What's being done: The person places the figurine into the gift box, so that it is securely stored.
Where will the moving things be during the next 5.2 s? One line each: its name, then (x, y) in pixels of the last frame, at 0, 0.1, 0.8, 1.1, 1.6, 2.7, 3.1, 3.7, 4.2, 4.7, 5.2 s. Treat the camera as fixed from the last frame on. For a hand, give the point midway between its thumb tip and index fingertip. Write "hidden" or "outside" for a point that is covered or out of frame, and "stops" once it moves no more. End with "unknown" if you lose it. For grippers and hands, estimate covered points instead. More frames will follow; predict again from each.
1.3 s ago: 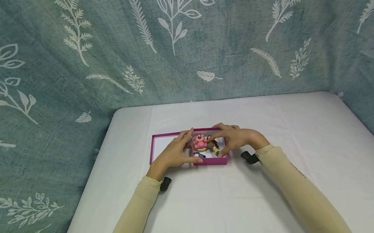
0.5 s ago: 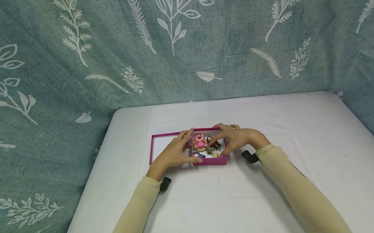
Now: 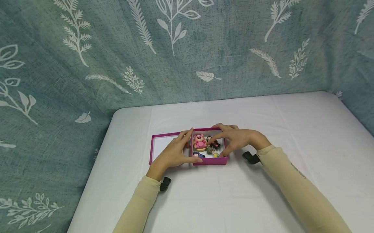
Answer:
pink gift box lid: (166, 148) (166, 148) (166, 148) (166, 148) (166, 148) (166, 148) (167, 149) (166, 149) (163, 146) (167, 141) (182, 141)
left hand: (202, 142) (202, 142) (200, 140) (191, 135) (172, 144) (165, 147) (165, 147) (165, 145) (162, 142) (165, 138) (179, 138)
right hand: (218, 149) (218, 149) (215, 146) (214, 145) (207, 142) (182, 153) (184, 154) (183, 153) (182, 150) (186, 141) (202, 141)

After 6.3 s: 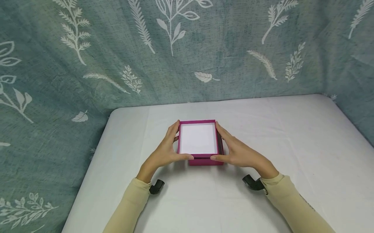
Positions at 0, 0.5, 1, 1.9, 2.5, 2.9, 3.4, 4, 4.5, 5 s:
pink gift box lid: (198, 138) (198, 136) (198, 133) (196, 127) (197, 122) (196, 121) (199, 126) (201, 127) (202, 129) (202, 131)

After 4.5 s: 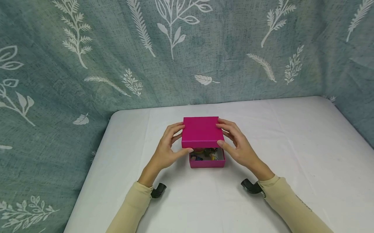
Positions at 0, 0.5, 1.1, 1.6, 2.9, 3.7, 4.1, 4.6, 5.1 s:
pink gift box lid: (202, 131) (202, 133) (202, 138) (203, 141) (207, 145) stops
left hand: (192, 137) (195, 140) (195, 142) (195, 145) unknown
right hand: (220, 133) (219, 133) (217, 136) (218, 140) (220, 146) stops

